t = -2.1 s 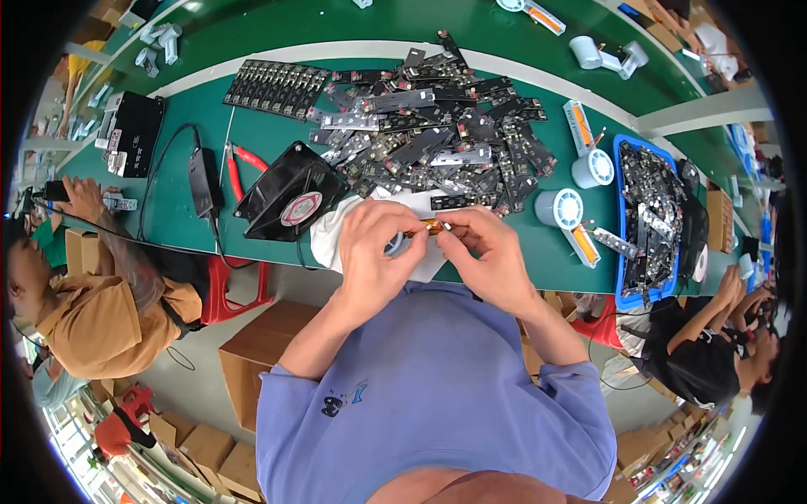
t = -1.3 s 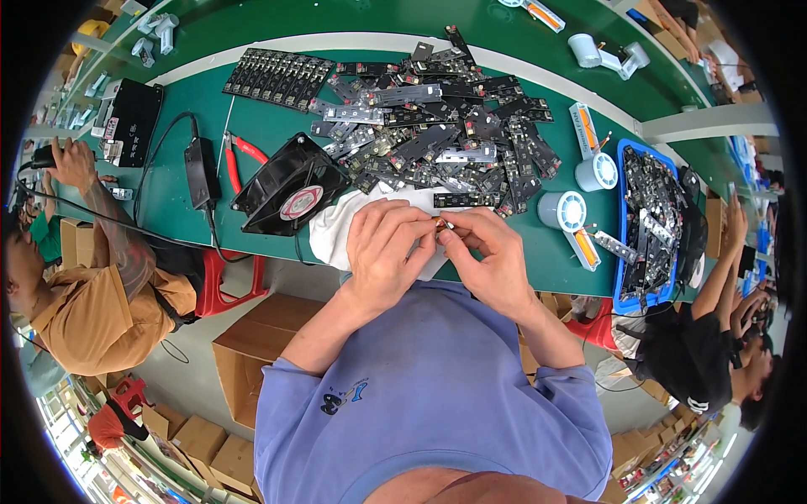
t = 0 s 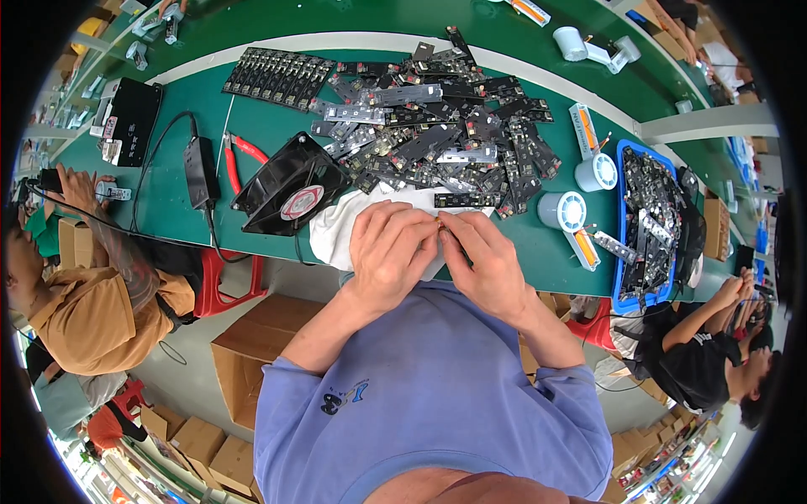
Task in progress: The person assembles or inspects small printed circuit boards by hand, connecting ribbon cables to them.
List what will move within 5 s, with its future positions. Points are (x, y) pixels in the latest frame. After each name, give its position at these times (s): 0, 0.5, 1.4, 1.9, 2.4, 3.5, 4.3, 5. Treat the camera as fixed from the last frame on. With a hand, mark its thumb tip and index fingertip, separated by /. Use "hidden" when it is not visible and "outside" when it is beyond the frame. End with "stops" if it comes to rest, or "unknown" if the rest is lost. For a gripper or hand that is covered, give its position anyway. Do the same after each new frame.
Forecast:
light blue handheld fan housing with orange battery: hidden hidden (431, 215) (417, 213) (416, 216) (423, 222) outside (311, 0)
narrow black circuit board: (459, 248) (456, 236) (471, 234) (462, 218) (460, 218) (440, 223) outside (332, 1)
light blue handheld fan housing with orange battery: (521, 5) (521, 5) (521, 5) (521, 5) (521, 5) (521, 5) (521, 5) outside
left hand: (428, 233)/(430, 227) (428, 234)/(433, 226) (422, 236)/(424, 225) (404, 241)/(412, 222) (395, 243)/(408, 222) (409, 241)/(415, 220) (416, 259)/(421, 241) (404, 257)/(413, 243)
right hand: (444, 238)/(443, 215) (445, 236)/(445, 213) (461, 248)/(466, 221) (459, 234)/(457, 207) (457, 234)/(456, 207) (436, 242)/(429, 218) (367, 10)/(373, 8) outside

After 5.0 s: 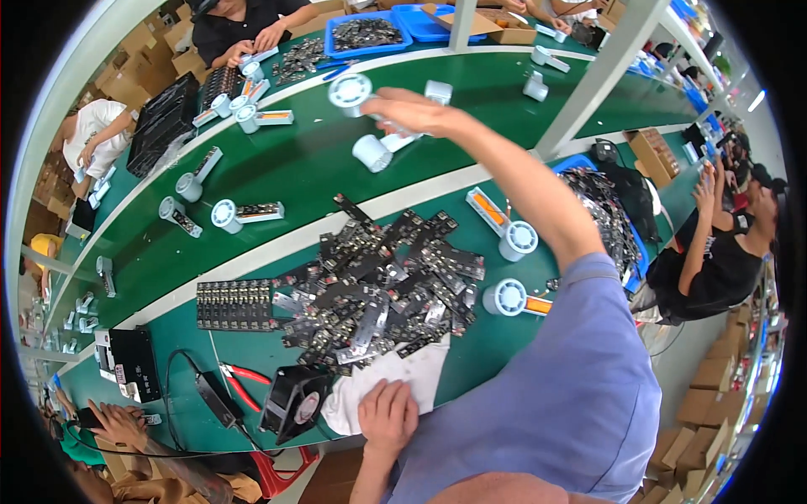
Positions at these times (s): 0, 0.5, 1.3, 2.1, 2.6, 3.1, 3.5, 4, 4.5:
light blue handheld fan housing with orange battery: (371, 105) (496, 179) stops
light blue handheld fan housing with orange battery: (382, 149) (382, 149) (393, 286) (416, 392) (416, 390) (415, 395) (413, 393) (418, 394) (420, 391)
narrow black circuit board: hidden hidden hidden (398, 280) (433, 332) (343, 209) hidden hidden hidden
narrow black circuit board: (349, 208) (349, 208) (349, 208) (349, 208) (349, 208) (349, 208) (349, 208) (309, 207) (355, 207)
left hand: (407, 396)/(407, 385) (402, 395)/(405, 383) (422, 411)/(350, 373) (421, 396)/(422, 385) (416, 384)/(415, 379) stops
right hand: (362, 108)/(373, 115) (487, 187)/(495, 175) (428, 280)/(417, 256) (406, 279)/(406, 268) (428, 341)/(420, 327) (330, 220)/(329, 217) (353, 232)/(353, 228) (312, 224)/(312, 201) (366, 216)/(365, 198)

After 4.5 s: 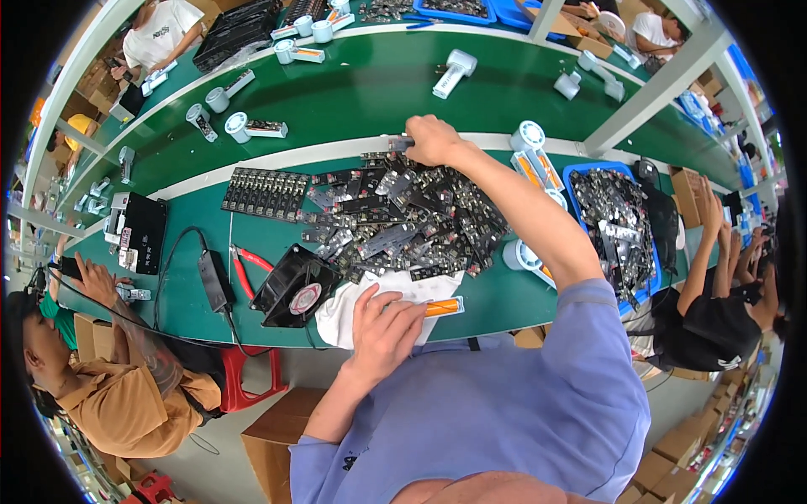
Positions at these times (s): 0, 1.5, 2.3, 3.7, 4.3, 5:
narrow black circuit board: (403, 142) (451, 310) (441, 306) (446, 304) (436, 302) (445, 288)
right hand: (411, 152)/(414, 137) (439, 309)/(434, 291) (434, 308)/(430, 291) (435, 304)/(428, 289) (434, 304)/(426, 292) (433, 293)/(430, 283)

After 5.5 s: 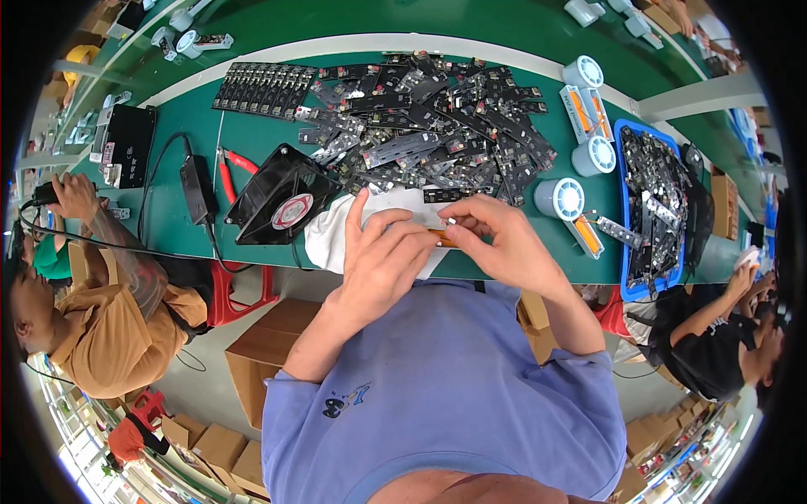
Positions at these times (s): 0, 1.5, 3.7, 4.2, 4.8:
light blue handheld fan housing with orange battery: (434, 237) (432, 228) outside stops
narrow black circuit board: (460, 226) (456, 234) (432, 0) stops
light blue handheld fan housing with orange battery: (584, 11) (584, 11) outside (461, 224) (418, 264)
left hand: (425, 247)/(433, 240) (427, 239)/(429, 226) (427, 269)/(430, 257) (437, 263)/(370, 183) (404, 276)/(416, 240)
right hand: (447, 231)/(443, 218) (447, 242)/(451, 221) outside (416, 305)/(408, 243) (489, 81)/(506, 73)

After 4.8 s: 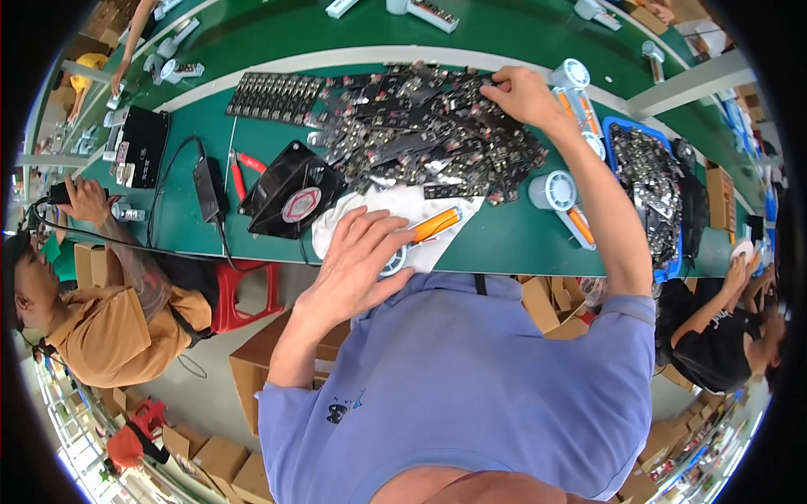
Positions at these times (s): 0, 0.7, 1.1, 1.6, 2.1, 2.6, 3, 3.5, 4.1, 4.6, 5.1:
light blue handheld fan housing with orange battery: (415, 238) (429, 235) (427, 231) (421, 230) (424, 224) (427, 222) (429, 223) (429, 222) (422, 228) stops
narrow black circuit board: (489, 86) (496, 135) (475, 231) (454, 237) (456, 235) (458, 237) (460, 239) (457, 238) (456, 224) stops
left hand: (405, 273)/(416, 236) (418, 263)/(422, 256) (423, 246)/(422, 236) (426, 243)/(423, 237) (427, 240)/(424, 236) (427, 240)/(427, 233) (427, 242)/(430, 235) (430, 239)/(433, 231) (432, 244)/(436, 231) (433, 245)/(441, 232) (427, 241)/(425, 233)
right hand: (482, 91)/(497, 83) (498, 134)/(504, 116) (467, 223)/(456, 199) (446, 239)/(437, 227) (447, 240)/(437, 226) (447, 241)/(440, 223) (447, 243)/(441, 225) (448, 239)/(445, 223) (440, 230)/(445, 218) (448, 223)/(448, 214) (450, 233)/(447, 215)

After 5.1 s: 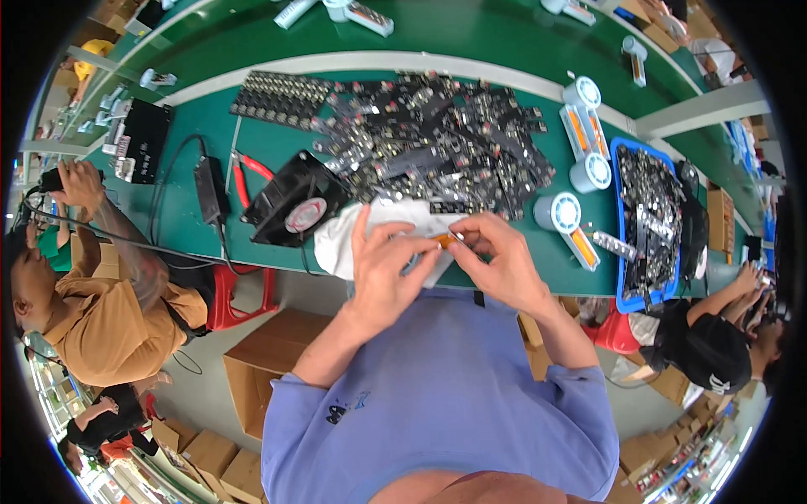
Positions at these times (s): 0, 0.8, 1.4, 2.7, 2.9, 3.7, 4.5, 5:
light blue handheld fan housing with orange battery: (434, 243) (437, 244) (435, 244) hidden hidden (423, 237) (417, 250) (413, 251)
narrow black circuit board: (468, 241) (465, 250) (462, 250) hidden hidden (455, 247) (435, 246) (431, 245)
left hand: (432, 253)/(431, 246) (428, 246)/(428, 236) (432, 248)/(432, 239) (431, 247)/(433, 237) (431, 253)/(430, 244) (415, 255)/(418, 243) (414, 257)/(415, 227) (414, 261)/(418, 238)
right hand: (455, 247)/(454, 229) (447, 250)/(450, 233) (445, 249)/(447, 232) (447, 249)/(445, 226) (443, 253)/(442, 233) (455, 263)/(455, 235) (446, 262)/(439, 241) (441, 259)/(434, 235)

